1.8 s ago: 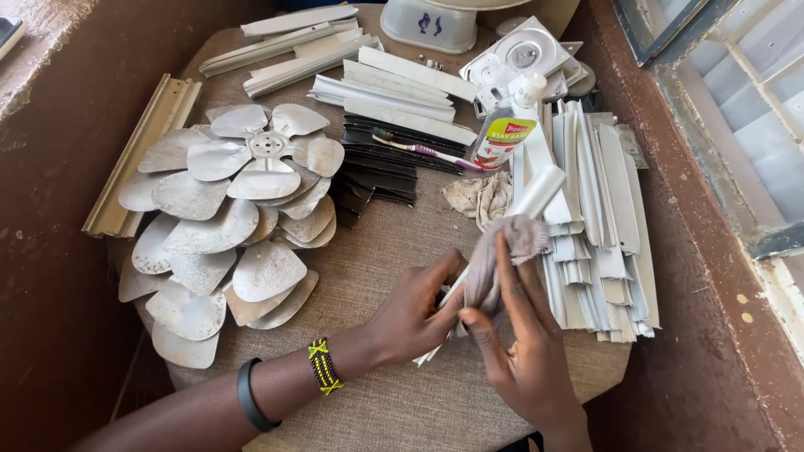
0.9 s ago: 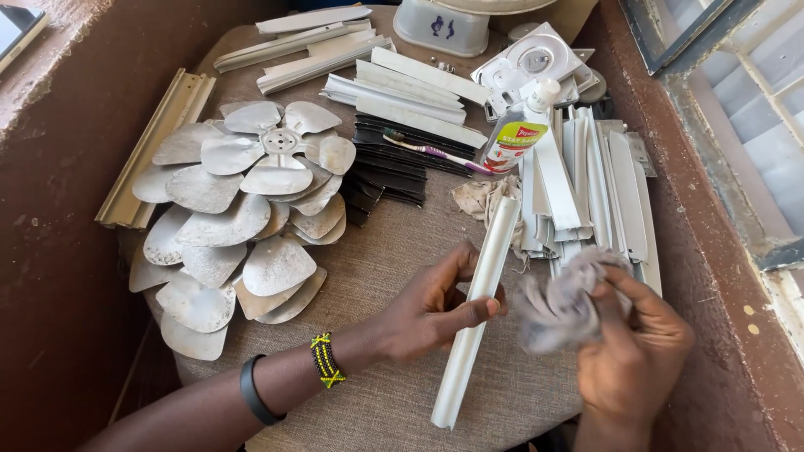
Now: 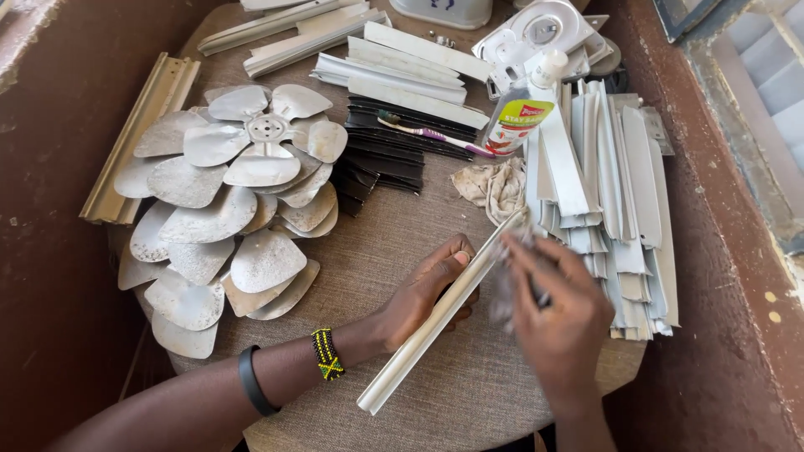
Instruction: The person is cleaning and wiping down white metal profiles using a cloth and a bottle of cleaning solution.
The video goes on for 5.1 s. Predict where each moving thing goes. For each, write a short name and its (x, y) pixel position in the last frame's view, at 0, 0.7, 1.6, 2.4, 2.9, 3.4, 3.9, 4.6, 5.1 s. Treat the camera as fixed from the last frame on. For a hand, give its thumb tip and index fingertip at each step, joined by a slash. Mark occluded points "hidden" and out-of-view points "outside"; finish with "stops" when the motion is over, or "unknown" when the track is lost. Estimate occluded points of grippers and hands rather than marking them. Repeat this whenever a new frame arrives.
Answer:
white metal profile: (442, 313) (439, 320) (440, 317) (437, 314) (431, 299) (431, 290) (425, 271) (425, 270) (413, 268)
grey wiping cloth: (515, 270) (507, 263) (613, 263) (483, 340) (444, 383) (406, 389) (366, 364) (358, 387) (416, 338)
left hand: (467, 255)/(465, 278) (462, 261)/(473, 241) (472, 262)/(478, 282) (459, 250)/(464, 232) (461, 240)/(454, 257) (455, 234)/(454, 255) (442, 220)/(442, 233) (442, 217)/(442, 233) (422, 213)/(429, 231)
right hand: (515, 261)/(520, 238) (497, 276)/(505, 258) (614, 225)/(625, 214) (455, 327)/(458, 316) (405, 367)/(414, 362) (377, 391)/(383, 398) (364, 375)/(348, 358) (373, 404)/(352, 391) (391, 377)/(399, 314)

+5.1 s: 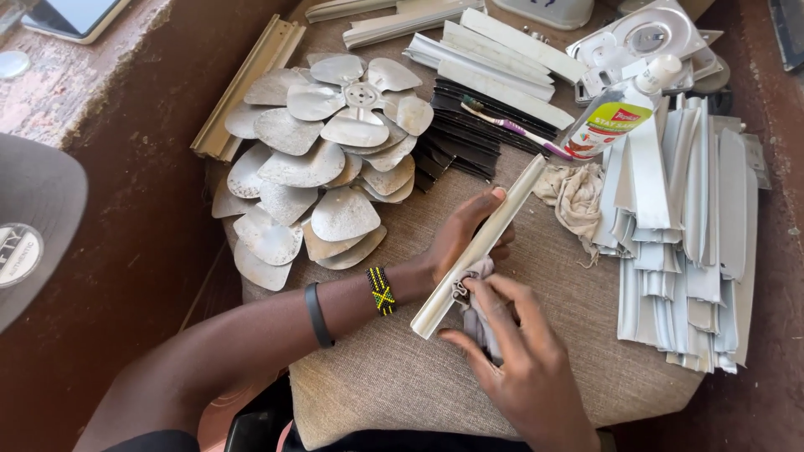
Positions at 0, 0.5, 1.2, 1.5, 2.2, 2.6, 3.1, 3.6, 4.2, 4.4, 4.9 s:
white metal profile: (481, 246) (490, 253) (493, 277) (490, 276) (490, 271) (506, 284) (514, 275) (534, 329) (515, 276) (513, 261) (507, 235)
grey wiping cloth: (480, 308) (450, 340) (530, 284) (577, 254) (615, 238) (593, 285) (618, 268) (628, 288) (619, 249) (529, 270) (488, 327)
left hand: (502, 194)/(504, 213) (518, 202)/(514, 219) (541, 227)/(529, 246) (541, 224)/(542, 260) (548, 227)/(546, 242) (556, 228)/(578, 255) (566, 234)/(590, 266) (569, 302)/(548, 313) (544, 226)/(546, 275) (533, 204)/(526, 253) (511, 185)/(521, 221)
right hand: (448, 340)/(469, 281) (448, 358)/(437, 341) (517, 294)/(514, 277) (569, 271)/(552, 249) (609, 233)/(600, 221) (592, 255)/(592, 242) (628, 239)/(638, 232) (639, 272)/(658, 270) (607, 233)/(622, 228) (513, 284)/(526, 268) (436, 345)/(439, 325)

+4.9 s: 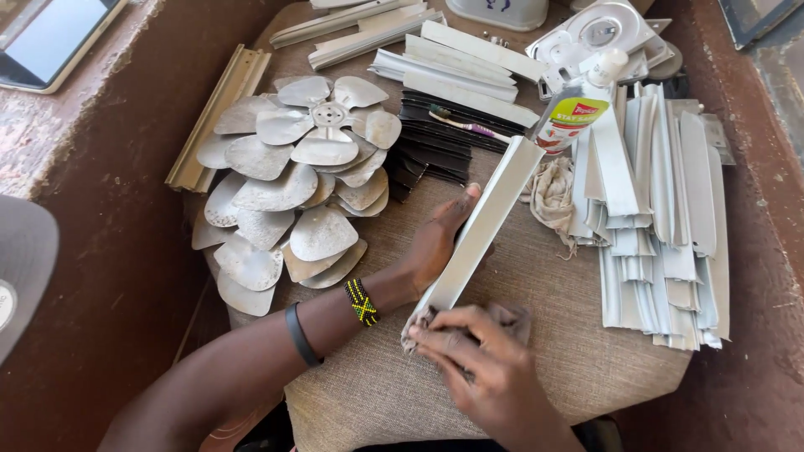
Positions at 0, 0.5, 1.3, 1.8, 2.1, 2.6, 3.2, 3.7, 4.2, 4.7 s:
white metal profile: (479, 236) (491, 271) (503, 233) (489, 230) (493, 242) (487, 274) (474, 236) (474, 226) (462, 223) (458, 220)
grey wiping cloth: (467, 329) (608, 255) (519, 287) (481, 287) (480, 282) (532, 242) (511, 363) (484, 397) (460, 329) (495, 387)
left hand: (475, 188)/(492, 222) (511, 212)/(515, 252) (506, 232)/(521, 242) (476, 196)/(521, 228) (482, 209)/(526, 245) (499, 231)/(514, 273) (468, 198)/(506, 227) (463, 191)/(504, 220) (452, 188)/(487, 216) (442, 186)/(484, 210)
right hand: (419, 352)/(419, 333) (651, 229)/(671, 214) (535, 267)/(524, 244) (470, 320)/(467, 279) (482, 316)/(472, 287) (544, 242)/(534, 196) (466, 369)/(440, 320) (494, 406)/(473, 356) (443, 345)/(447, 322) (490, 382)/(493, 361)

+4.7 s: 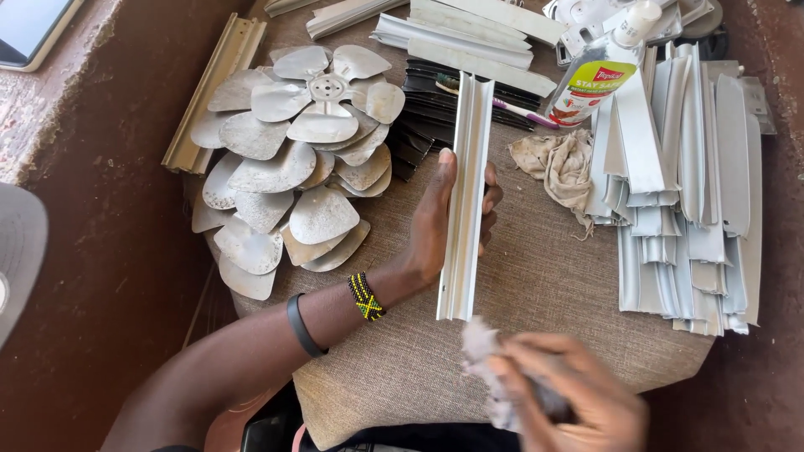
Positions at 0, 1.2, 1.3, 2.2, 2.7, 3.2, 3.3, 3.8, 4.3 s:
white metal profile: (466, 198) (534, 256) (532, 256) (520, 258) (525, 255) (513, 262) (517, 259) (527, 259) (517, 257)
grey wiping cloth: (502, 374) (673, 176) (675, 178) (626, 202) (632, 190) (572, 249) (600, 224) (634, 220) (547, 261)
left hand: (448, 161)/(494, 187) (528, 223)/(566, 285) (528, 219)/(577, 279) (530, 217)/(552, 272) (527, 212)/(561, 271) (526, 218)/(545, 274) (528, 216)/(546, 278) (535, 213)/(551, 282) (537, 209)/(562, 259)
right hand: (497, 369)/(501, 348) (644, 126)/(670, 117) (644, 135)/(676, 129) (592, 198)/(604, 168) (599, 189)/(640, 140) (569, 266)/(549, 232) (591, 215)/(582, 195) (600, 206)/(604, 195) (522, 278)/(524, 251)

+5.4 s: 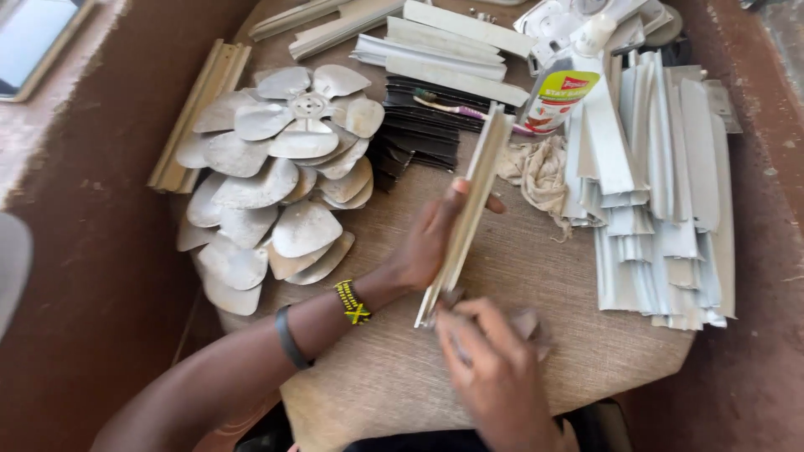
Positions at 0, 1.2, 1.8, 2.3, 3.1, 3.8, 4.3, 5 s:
white metal profile: (464, 217) (472, 220) (527, 226) (593, 221) (653, 90) (644, 107) stops
grey wiping cloth: (496, 326) (446, 267) (514, 398) (566, 390) (659, 236) (655, 385) (483, 359) (478, 364)
white metal profile: (352, 28) (352, 28) (352, 28) (352, 28) (352, 28) (352, 28) (352, 28) outside
left hand: (455, 187)/(501, 212) (464, 249)/(474, 198) (543, 203)/(576, 215) (542, 218)/(580, 232) (569, 309)/(557, 309) (572, 321)/(590, 294) (411, 45)/(441, 33) outside
right hand: (438, 326)/(438, 316) (470, 268)/(464, 246) (505, 352)/(504, 360) (597, 345)/(564, 287) (643, 146)/(670, 199) (659, 363)/(639, 312) (493, 364)/(473, 345) (486, 366)/(475, 350)

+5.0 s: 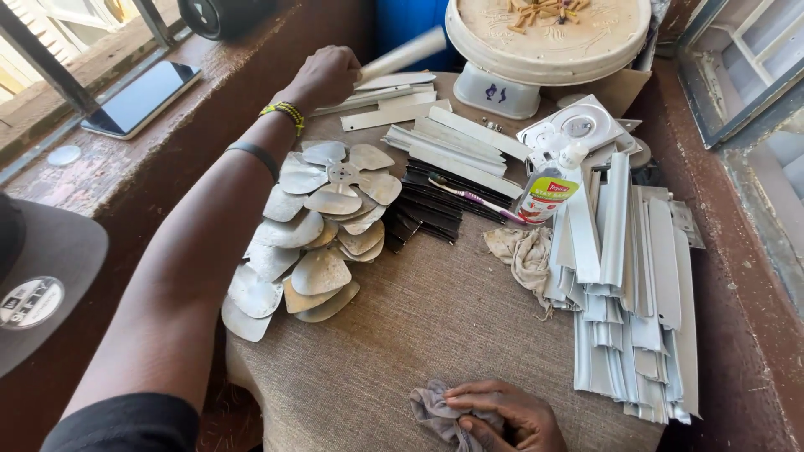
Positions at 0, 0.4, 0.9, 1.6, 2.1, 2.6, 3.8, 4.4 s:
grey wiping cloth: (452, 414) (474, 428) (532, 382) (476, 391) (461, 413) (458, 373) (482, 324) (480, 340)
white metal profile: (387, 63) (462, 55) (551, 269) (474, 292) (467, 303) (460, 307) (469, 313) (471, 316)
left hand: (354, 73)/(355, 80) (422, 97)/(450, 104) (515, 294)/(545, 296) (484, 236)/(511, 270) (481, 246)/(499, 272) (463, 246)/(494, 288) (469, 246)/(492, 293) (476, 250)/(497, 286)
right hand: (460, 417)/(451, 400) (495, 409)/(472, 389) (512, 349)/(527, 341) (463, 376)/(451, 358) (463, 433)/(454, 406) (461, 380)/(458, 360) (478, 312)/(497, 308) (487, 333)/(497, 329)

